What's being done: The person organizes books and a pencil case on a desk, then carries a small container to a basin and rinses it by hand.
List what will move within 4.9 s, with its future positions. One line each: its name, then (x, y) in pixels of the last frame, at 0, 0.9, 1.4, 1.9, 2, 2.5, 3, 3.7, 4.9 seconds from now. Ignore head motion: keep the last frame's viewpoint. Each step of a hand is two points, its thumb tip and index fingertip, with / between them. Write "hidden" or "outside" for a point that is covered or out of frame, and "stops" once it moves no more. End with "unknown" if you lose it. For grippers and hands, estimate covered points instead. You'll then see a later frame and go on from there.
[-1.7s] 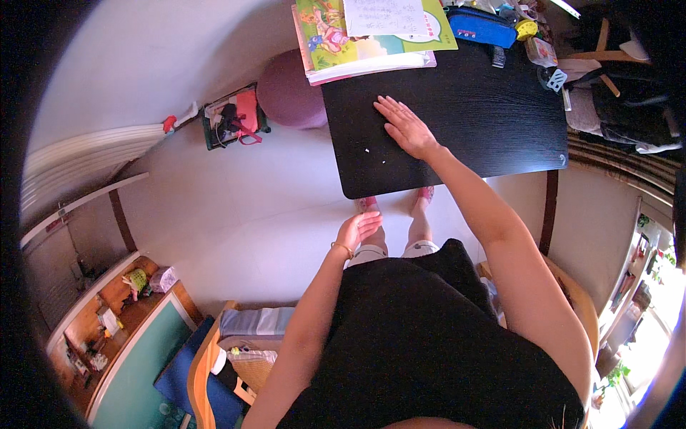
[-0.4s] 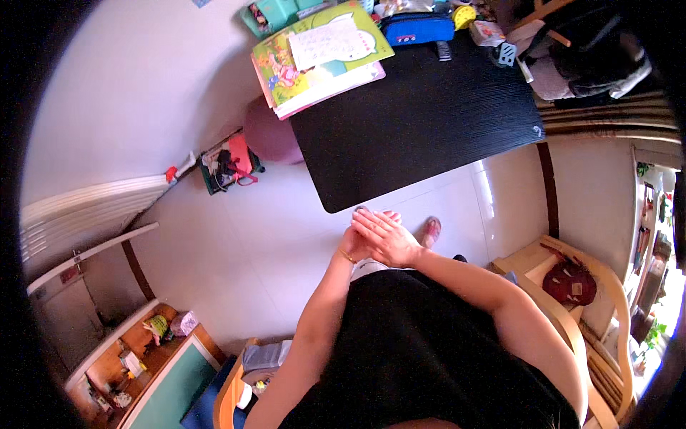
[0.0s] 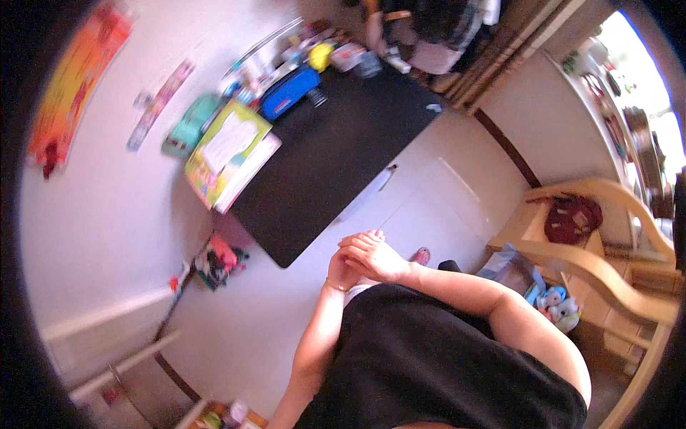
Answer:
left hand: (351, 240)/(373, 232) (542, 218)/(551, 224) (568, 181)/(572, 192) (588, 173)/(592, 187) (591, 175)/(593, 190) (607, 192)/(608, 205) (612, 208)/(611, 219) (599, 239)/(597, 250) (586, 240)/(584, 249)
right hand: (350, 264)/(344, 252) (552, 231)/(558, 222) (583, 187)/(586, 182) (604, 188)/(605, 187) (605, 191)/(607, 190) (619, 215)/(619, 214) (612, 234)/(613, 233) (570, 288)/(572, 295) (573, 301)/(574, 304)

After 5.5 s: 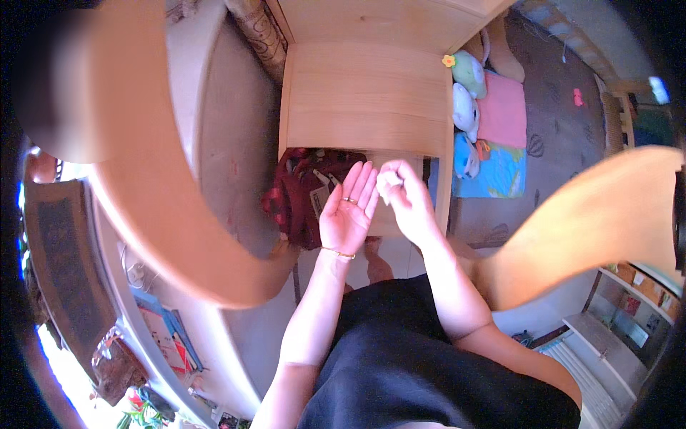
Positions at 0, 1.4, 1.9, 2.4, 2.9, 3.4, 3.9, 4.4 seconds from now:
crumpled white tissue: (389, 180) (517, 411) (533, 407) (569, 386) (585, 371) (587, 369) (601, 357) (611, 347)
left hand: (337, 184)/(358, 164) (518, 379)/(521, 379) (530, 386)/(527, 385) (562, 370)/(558, 374) (581, 357)/(577, 361) (584, 354)/(581, 355) (586, 348)/(584, 350) (606, 335)/(605, 338)
right hand: (384, 181)/(382, 176) (506, 393)/(511, 393) (522, 400)/(523, 400) (559, 381)/(561, 382) (576, 362)/(578, 364) (582, 362)/(584, 364) (585, 356)/(586, 356) (604, 343)/(606, 344)

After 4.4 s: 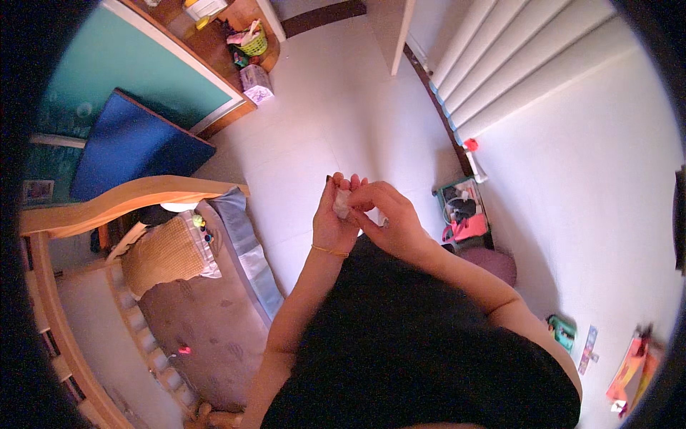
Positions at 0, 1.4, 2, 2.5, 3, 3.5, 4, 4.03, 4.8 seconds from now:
crumpled white tissue: (343, 204) (256, 6) (265, 10) (285, 39) (291, 65) (288, 69) (287, 51) (287, 49) hidden
small crumpled wrapper scrap: hidden (289, 61) (289, 61) (289, 61) (289, 61) (289, 48) (290, 34) (289, 34) hidden
left hand: (329, 181)/(341, 177) (250, 5)/outside (258, 12)/(261, 7) (279, 41)/(281, 37) (285, 67)/(287, 63) (283, 71)/(285, 67) (281, 53)/(284, 49) (280, 51)/(283, 47) (255, 19)/(262, 17)
right hand: (355, 213)/(355, 202) outside outside (299, 33)/(299, 32) (300, 65)/(298, 61) (295, 73)/(295, 73) (292, 41)/(293, 42) (291, 38)/(292, 39) (265, 3)/(261, 5)

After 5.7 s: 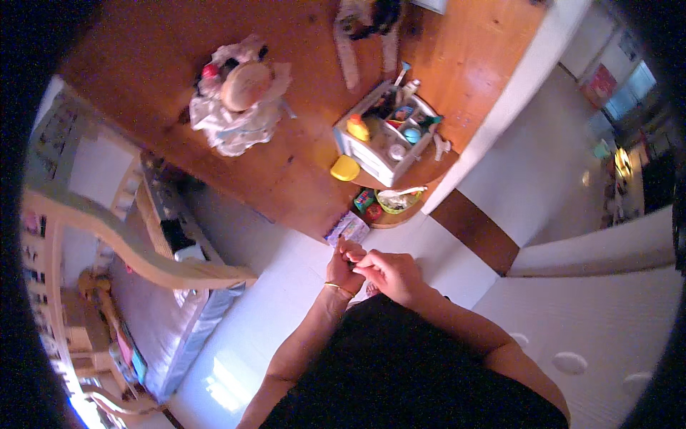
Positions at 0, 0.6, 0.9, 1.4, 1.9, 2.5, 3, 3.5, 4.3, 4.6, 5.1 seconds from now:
small crumpled wrapper scrap: hidden (341, 317) (359, 347) (343, 378) (364, 408) hidden hidden hidden hidden hidden hidden
left hand: (340, 236)/(342, 252) (315, 306)/(328, 315) (332, 341)/(348, 346) (325, 374)/(338, 375) (352, 409)/(363, 406) (402, 386)/(407, 377) (475, 353)/(474, 342) (551, 270)/(545, 264) (568, 219)/(565, 217) (578, 204)/(575, 203) (587, 166)/(585, 165)
right hand: (358, 270)/(365, 264) (355, 270)/(330, 274) (349, 298)/(327, 308) (333, 339)/(328, 348) (329, 378)/(329, 386) (342, 370)/(347, 378) (420, 374)/(430, 379) (531, 321)/(539, 318) (575, 275)/(578, 270) (588, 247)/(590, 244) (598, 197)/(599, 194)

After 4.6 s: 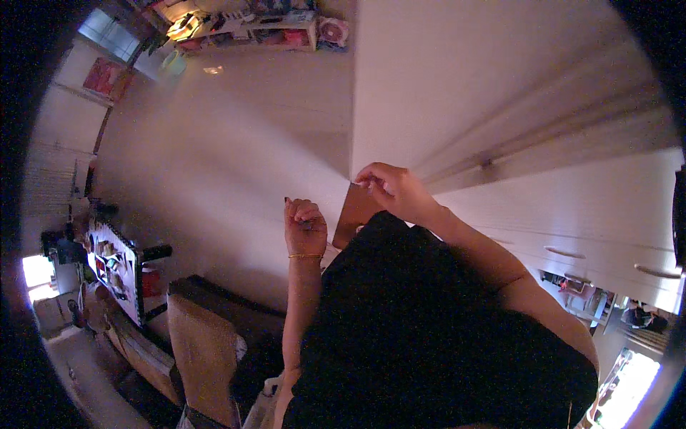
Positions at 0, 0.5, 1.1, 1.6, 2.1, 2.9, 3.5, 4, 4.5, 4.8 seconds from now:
crumpled white tissue: hidden hidden (175, 142) (153, 106) (135, 92) (128, 67) (135, 56) (153, 63) (182, 71) (186, 69)
left hand: (287, 199)/(293, 214) (202, 166)/(203, 178) (159, 128)/(162, 129) (144, 95)/(153, 85) (128, 82)/(133, 74) (122, 60)/(127, 53) (132, 50)/(136, 47) (151, 59)/(155, 58) (174, 63)/(179, 67) (175, 62)/(180, 68)
right hand: (373, 184)/(364, 178) (249, 143)/(242, 141) (157, 122)/(152, 118) (136, 102)/(135, 91) (123, 91)/(124, 84) (118, 64)/(120, 60) (127, 52)/(128, 49) (148, 57)/(150, 58) (177, 65)/(179, 66) (180, 69)/(186, 68)

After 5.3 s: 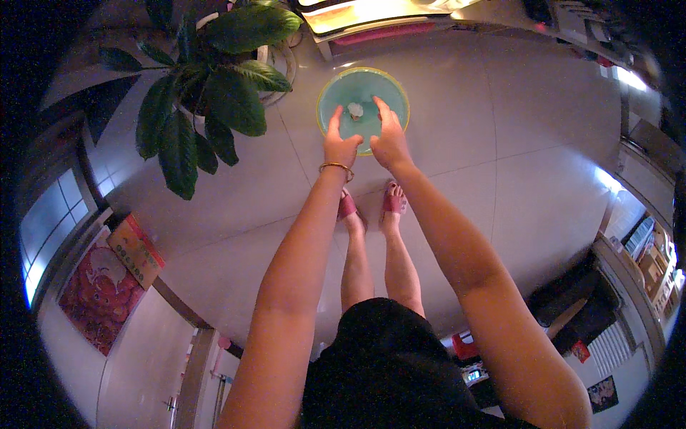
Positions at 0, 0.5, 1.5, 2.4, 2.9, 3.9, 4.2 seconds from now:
left hand: (349, 128)/(336, 108) (324, 112)/(353, 105) (339, 153)/(337, 142) (305, 68)/(304, 60) (308, 54)/(309, 50) (342, 120)/(335, 111) (309, 88)/(306, 81)
right hand: (370, 117)/(375, 108) (340, 135)/(339, 105) (374, 162)/(374, 145) (371, 115)/(367, 107) (371, 111)/(364, 103) (371, 112)/(364, 102) (345, 99)/(330, 88)

